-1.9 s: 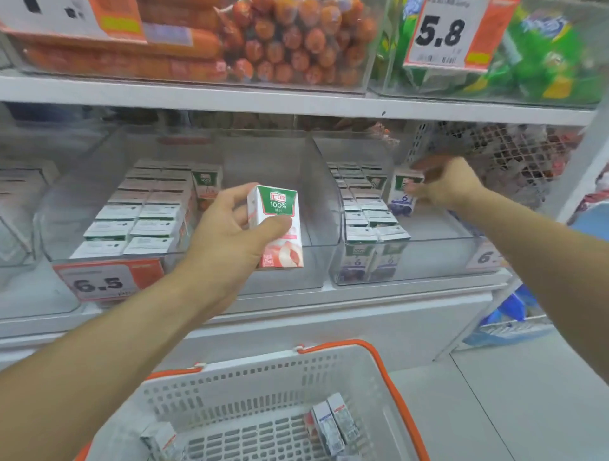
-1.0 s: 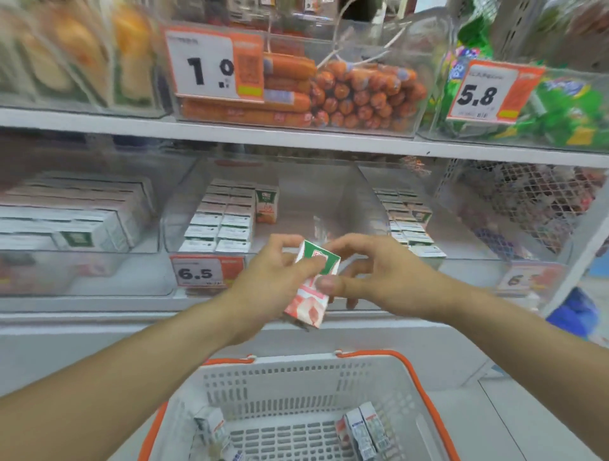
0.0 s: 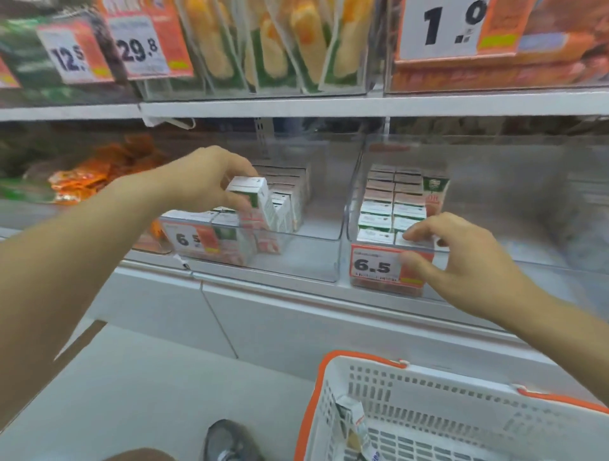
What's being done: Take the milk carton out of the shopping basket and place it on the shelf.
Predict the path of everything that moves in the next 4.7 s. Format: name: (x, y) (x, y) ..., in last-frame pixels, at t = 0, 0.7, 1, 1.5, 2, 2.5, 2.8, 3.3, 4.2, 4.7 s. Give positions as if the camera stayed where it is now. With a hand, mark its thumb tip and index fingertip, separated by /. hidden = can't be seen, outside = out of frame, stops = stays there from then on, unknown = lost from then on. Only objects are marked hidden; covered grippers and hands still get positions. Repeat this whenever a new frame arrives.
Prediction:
pink peach juice carton: (252, 202) (275, 224) (252, 241) stops
orange juice carton: (352, 421) (352, 421) (352, 421) (352, 421) (369, 428) (453, 439) (533, 390) outside (579, 272) (588, 306)
purple grape juice carton: (369, 453) (369, 453) (369, 453) outside outside (526, 453) outside outside outside outside
left hand: (250, 214)/(259, 195) (274, 233)/(281, 211) (387, 394)/(382, 375) outside/(350, 455) (389, 440)/(365, 428) outside/(445, 431) outside/(596, 391) outside outside outside
right hand: (401, 256)/(405, 240) (460, 286)/(453, 276) (464, 400)/(454, 389) outside/(394, 457) outside outside outside outside outside outside

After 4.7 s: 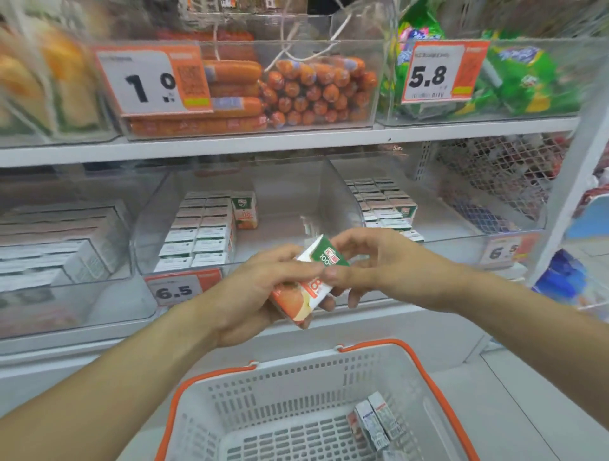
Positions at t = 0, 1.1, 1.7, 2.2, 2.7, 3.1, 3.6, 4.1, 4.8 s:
orange juice carton: (308, 279) (246, 214) stops
pink peach juice carton: hidden hidden outside outside (320, 418) (312, 347) (255, 344) (173, 332) (171, 326)
orange juice carton: outside outside outside outside (376, 417) (371, 281) (307, 285) (255, 254) (249, 224)
left hand: (323, 271)/(332, 265) (214, 289)/(203, 267) (337, 411)/(332, 404) outside (312, 412)/(308, 417) (311, 302)/(316, 311) (296, 295)/(304, 301) (221, 295)/(226, 290) (190, 297)/(197, 293)
right hand: (327, 276)/(321, 260) (249, 213)/(252, 190) (376, 408)/(370, 398) outside (376, 439)/(382, 411) (379, 320)/(398, 278) (297, 345)/(332, 284) (246, 243)/(251, 224) (242, 214)/(247, 194)

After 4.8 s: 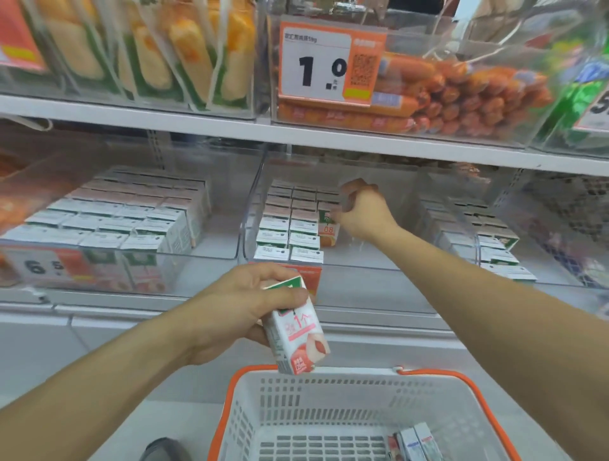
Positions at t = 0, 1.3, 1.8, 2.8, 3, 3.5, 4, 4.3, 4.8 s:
pink peach juice carton: (296, 325) (221, 198) stops
pink peach juice carton: hidden hidden hidden outside outside outside (350, 373) (357, 344) (322, 290)
orange juice carton: hidden hidden hidden outside outside (369, 455) (432, 366) (427, 332) (378, 239)
left hand: (309, 297)/(308, 291) (224, 191)/(221, 178) (210, 211)/(214, 210) outside outside (322, 448)/outside (386, 316)/(375, 345) (415, 351)/(372, 322) (350, 248)/(349, 253)
right hand: (334, 214)/(340, 194) (285, 279)/(297, 245) (296, 285)/(299, 249) outside outside (363, 443)/(371, 429) (428, 329)/(417, 325) (455, 318)/(430, 311) (404, 253)/(404, 225)

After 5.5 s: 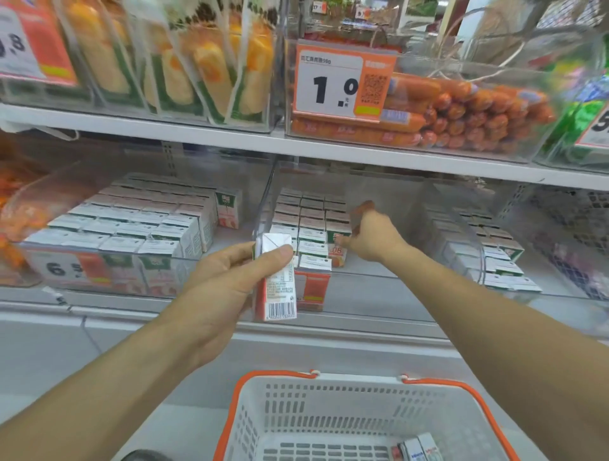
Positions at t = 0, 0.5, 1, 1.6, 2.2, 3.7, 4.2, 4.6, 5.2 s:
pink peach juice carton: (276, 278) (299, 293) (225, 219) (225, 213) stops
purple grape juice carton: hidden hidden hidden hidden hidden outside (317, 421) (331, 362) (310, 262)
orange juice carton: hidden hidden hidden hidden hidden outside outside (409, 368) (340, 250)
left hand: (290, 255)/(294, 252) (309, 272)/(313, 262) (233, 232)/(227, 209) (225, 211)/(225, 188) (216, 208)/(216, 202) outside (313, 409)/(323, 410) (343, 383)/(323, 364) (321, 265)/(319, 285)
right hand: (338, 239)/(358, 217) (311, 296)/(294, 275) (261, 243)/(278, 224) (295, 277)/(304, 256) (302, 278)/(313, 256) outside outside/(372, 447) (421, 376)/(420, 332) (341, 253)/(347, 238)

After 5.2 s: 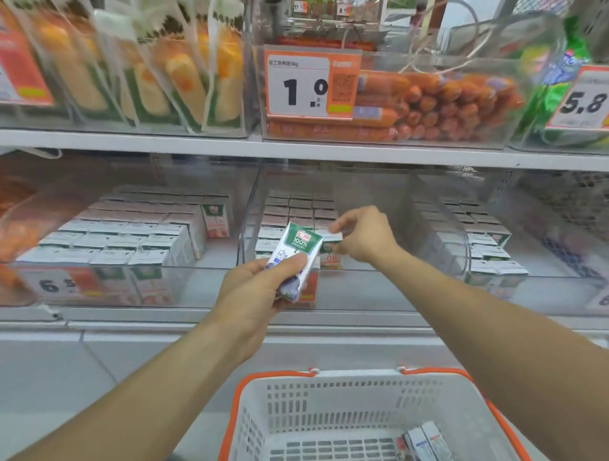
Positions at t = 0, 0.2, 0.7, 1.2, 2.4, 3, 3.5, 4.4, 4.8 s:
purple grape juice carton: (293, 261) (303, 263) (430, 258) (546, 230) (512, 251) stops
pink peach juice carton: outside outside outside outside outside outside outside outside (326, 432)
pink peach juice carton: outside outside outside outside outside outside outside outside (380, 391)
left hand: (306, 264)/(303, 284) (320, 264)/(304, 275) (447, 271)/(427, 254) (479, 289)/(465, 244) outside/(416, 452) outside outside (342, 453)/outside (359, 402)/(325, 405)
right hand: (330, 251)/(334, 236) (331, 251)/(332, 235) (443, 259)/(438, 242) (543, 245)/(560, 221) (479, 431)/(466, 424) outside outside outside (418, 397)/(387, 389)

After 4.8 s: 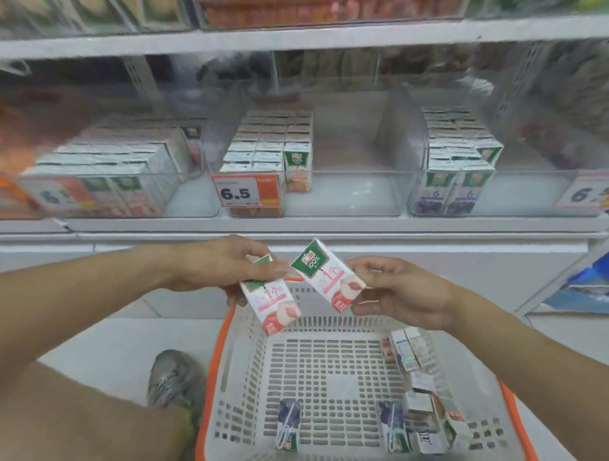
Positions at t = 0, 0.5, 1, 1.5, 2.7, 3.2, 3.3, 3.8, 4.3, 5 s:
pink peach juice carton: (269, 297) (272, 249) (288, 210) (308, 212) (147, 128) (184, 142) (186, 147) (187, 162) (187, 162) hidden
pink peach juice carton: (328, 275) (308, 217) (345, 158) (350, 186) (151, 96) (186, 117) (188, 123) (188, 132) hidden hidden
left hand: (292, 269)/(277, 282) (300, 225)/(311, 223) (295, 190)/(302, 215) (296, 158)/(327, 203) (187, 155)/(166, 91) (202, 153)/(196, 111) (201, 160)/(193, 114) (192, 144)/(179, 110) (291, 277)/(290, 280) (304, 426)/(303, 398)
right hand: (355, 275)/(335, 274) (343, 219)/(326, 233) (357, 166)/(342, 179) (358, 176)/(342, 204) (253, 185)/(253, 146) (245, 187)/(247, 154) (246, 187)/(247, 155) (247, 190)/(248, 156) (301, 184)/(299, 180) (384, 404)/(368, 387)

